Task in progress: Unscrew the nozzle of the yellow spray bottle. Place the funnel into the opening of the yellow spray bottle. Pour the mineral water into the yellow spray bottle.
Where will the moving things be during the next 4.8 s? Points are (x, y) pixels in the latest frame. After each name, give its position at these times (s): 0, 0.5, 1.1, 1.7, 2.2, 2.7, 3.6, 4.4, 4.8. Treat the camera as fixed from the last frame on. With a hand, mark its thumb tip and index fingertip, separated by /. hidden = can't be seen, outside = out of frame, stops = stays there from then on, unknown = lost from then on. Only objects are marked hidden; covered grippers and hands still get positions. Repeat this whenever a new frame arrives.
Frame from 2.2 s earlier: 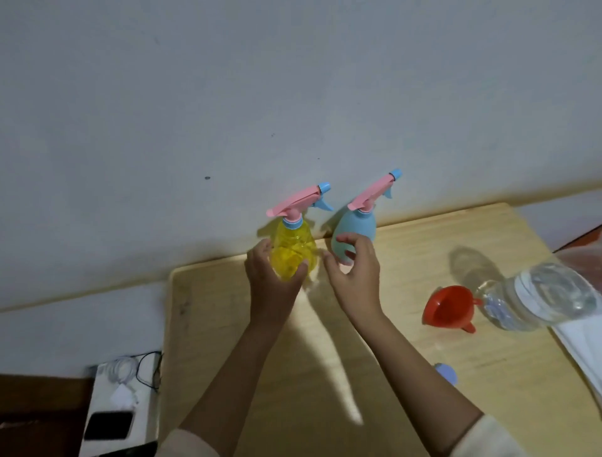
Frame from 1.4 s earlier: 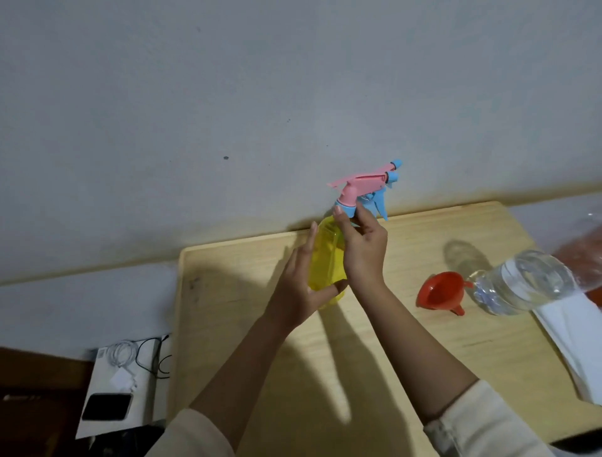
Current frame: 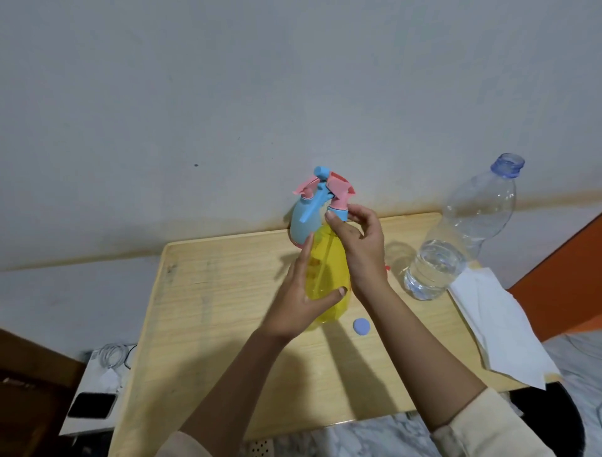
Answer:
yellow spray bottle: (327, 273) (322, 274) (269, 274) (287, 287) (283, 297) stops
pink and blue spray nozzle with tube: (337, 189) (369, 172) (336, 217) (321, 291) (347, 297) stops
red funnel: (369, 280) (369, 280) (369, 280) (369, 280) (369, 280) (371, 275) (280, 257) (275, 257) (275, 257)
left hand: (346, 289)/(314, 231) (338, 300)/(306, 240) (285, 287)/(244, 250) (301, 304)/(270, 271) (299, 316)/(265, 277) (297, 314)/(267, 276) (298, 303)/(269, 276) (333, 321)/(313, 299) (511, 210)/(456, 171)
right hand: (329, 215)/(339, 205) (347, 188)/(338, 188) (326, 236)/(326, 240) (321, 310)/(325, 301) (339, 295)/(342, 282) (350, 284)/(384, 254) (263, 280)/(294, 235) (357, 288)/(368, 255) (442, 276)/(496, 243)

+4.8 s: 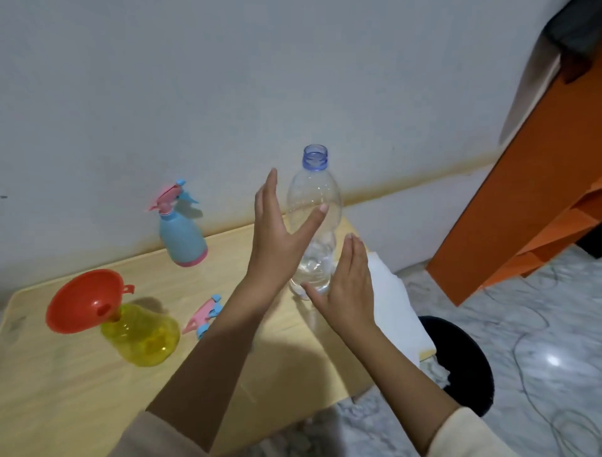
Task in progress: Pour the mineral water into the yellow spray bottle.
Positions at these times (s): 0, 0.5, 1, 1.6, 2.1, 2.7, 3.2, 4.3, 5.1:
clear mineral water bottle: (314, 223) (283, 222) (204, 283) (218, 334) (232, 331) (235, 325) (236, 322) (239, 320) (309, 221)
left hand: (325, 205)/(276, 169) (293, 205)/(251, 179) (159, 241)/(104, 218) (131, 315)/(89, 317) (137, 312)/(110, 310) (133, 314)/(115, 314) (134, 312)/(120, 313) (148, 295)/(113, 290) (328, 208)/(281, 162)
right hand: (301, 279)/(349, 235) (286, 274)/(314, 224) (243, 335)/(237, 248) (251, 367)/(198, 295) (257, 359)/(197, 293) (258, 356)/(193, 293) (258, 352)/(193, 292) (266, 353)/(216, 283) (288, 267)/(328, 215)

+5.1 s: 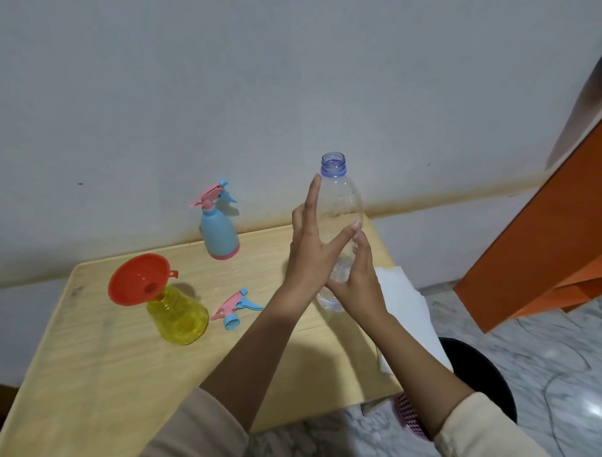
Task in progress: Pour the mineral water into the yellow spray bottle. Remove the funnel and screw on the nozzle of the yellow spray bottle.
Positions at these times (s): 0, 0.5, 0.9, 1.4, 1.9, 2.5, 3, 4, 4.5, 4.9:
pink and blue spray nozzle with tube: (232, 305) (232, 305) (232, 305) (232, 305) (232, 305) (232, 305) (232, 305) (225, 306) (220, 278) (167, 193)
red funnel: (141, 279) (141, 279) (141, 279) (141, 279) (130, 281) (113, 271) (257, 283) (220, 308) stops
clear mineral water bottle: (338, 231) (350, 236) (347, 238) stops
left hand: (357, 221)/(318, 176) (368, 236)/(332, 188) (366, 238)/(331, 193) (225, 322)/(216, 304) (170, 318)/(162, 297) (172, 313)/(162, 288) (163, 312)/(153, 288) (164, 316)/(151, 291) (163, 317)/(151, 292) (171, 317)/(159, 292)
right hand: (314, 272)/(356, 227) (327, 278)/(363, 237) (330, 280)/(364, 240) (255, 302)/(264, 283) (112, 305)/(161, 250) (117, 288)/(168, 240) (258, 298)/(291, 260) (222, 323)/(231, 317) (213, 287)/(222, 284) (138, 219)/(153, 210)

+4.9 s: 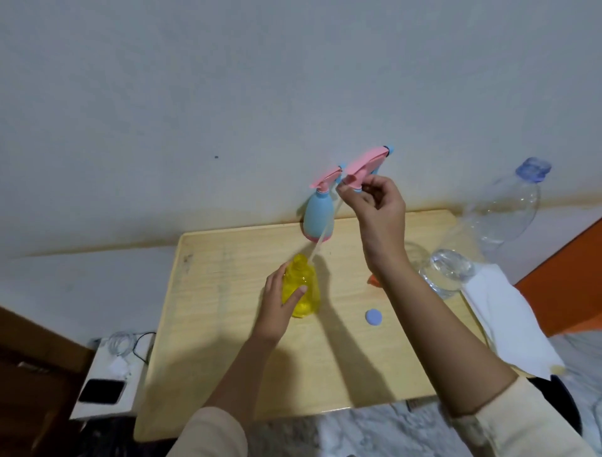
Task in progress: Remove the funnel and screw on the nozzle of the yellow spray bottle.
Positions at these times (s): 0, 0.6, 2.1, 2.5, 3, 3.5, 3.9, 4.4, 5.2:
yellow spray bottle: (301, 285) (300, 287) (315, 286) (309, 278) (302, 275) (295, 275) (294, 273) (303, 297) (274, 339)
pink and blue spray nozzle with tube: (365, 167) (311, 235) (341, 202) (324, 197) (312, 188) (320, 191) (319, 195) (321, 208) (282, 247)
left hand: (303, 287)/(290, 263) (305, 289)/(288, 261) (327, 298)/(301, 246) (318, 290)/(290, 237) (308, 285)/(279, 235) (306, 291)/(274, 237) (313, 293)/(269, 244) (317, 321)/(282, 255) (293, 355)/(246, 301)
right hand: (341, 188)/(357, 180) (300, 257)/(307, 246) (318, 217)/(313, 220) (308, 219)/(309, 210) (297, 215)/(299, 210) (295, 211)/(284, 219) (295, 216)/(287, 227) (299, 233)/(291, 238) (261, 247)/(269, 254)

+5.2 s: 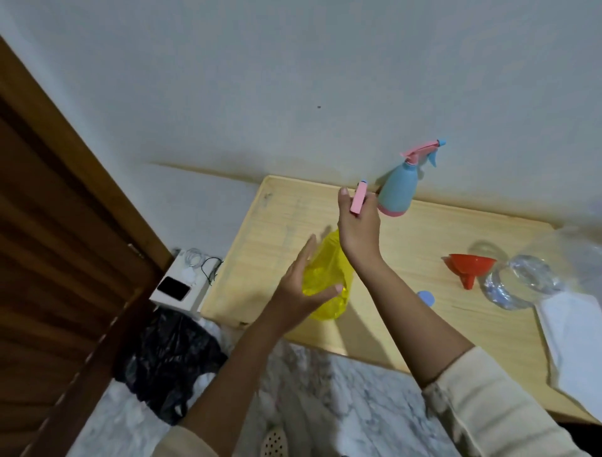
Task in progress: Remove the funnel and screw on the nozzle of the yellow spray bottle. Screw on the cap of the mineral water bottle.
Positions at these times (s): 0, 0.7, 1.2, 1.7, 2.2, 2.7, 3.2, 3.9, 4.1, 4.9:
yellow spray bottle: (328, 275) (327, 305) (325, 338) (318, 349) (317, 350) (315, 298) (342, 209) (344, 183) stops
pink and blue spray nozzle with tube: (359, 198) (341, 223) (322, 252) (317, 258) (315, 258) (326, 217) (356, 156) (362, 137) stops
left hand: (345, 287)/(316, 232) (299, 274)/(300, 273) (278, 300)/(266, 300) (268, 299)/(257, 299) (265, 300)/(257, 300) (289, 264)/(295, 265) (352, 211)/(351, 183) (346, 187)/(341, 164) (349, 184)/(342, 164) (436, 156)/(432, 145)
right hand: (344, 187)/(347, 197) (331, 225)/(333, 228) (314, 258)/(318, 264) (305, 263)/(302, 263) (302, 264)/(303, 262) (313, 224)/(317, 224) (337, 168)/(361, 152) (353, 137)/(374, 137) (353, 143)/(375, 138) (416, 213)/(429, 198)

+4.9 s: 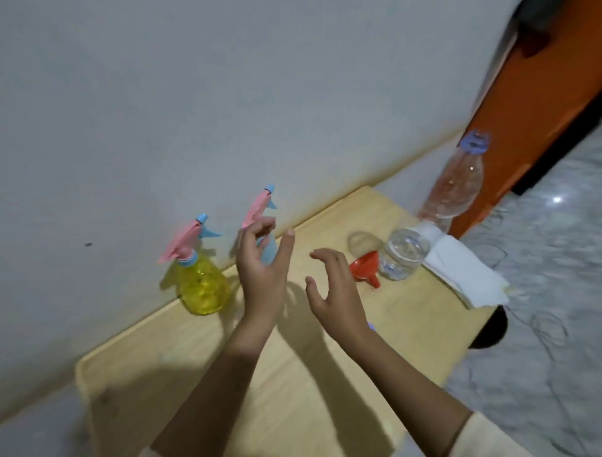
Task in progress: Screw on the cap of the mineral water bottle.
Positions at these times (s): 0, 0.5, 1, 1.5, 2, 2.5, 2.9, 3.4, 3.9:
clear mineral water bottle: (437, 209) (447, 210) (454, 206) (462, 208) (462, 214) (465, 213) (465, 213) (465, 213) (475, 204)
blue bottle cap: (372, 327) (369, 323) (487, 214) (466, 136) (468, 138) (472, 141) (473, 139) (473, 141) (466, 140)
left hand: (300, 227)/(285, 217) (471, 207)/(429, 159) (456, 199)/(421, 167) (470, 187)/(429, 150) (467, 192)/(426, 155) (468, 194)/(429, 155) (468, 193)/(428, 156) (466, 195)/(425, 158) (403, 269)/(391, 228)
right hand: (314, 281)/(313, 258) (364, 335)/(359, 330) (487, 207)/(488, 193) (475, 137)/(463, 130) (472, 135)/(459, 134) (471, 137)/(463, 128) (468, 130)/(468, 130) (457, 139)/(477, 138) (454, 151)/(462, 138)

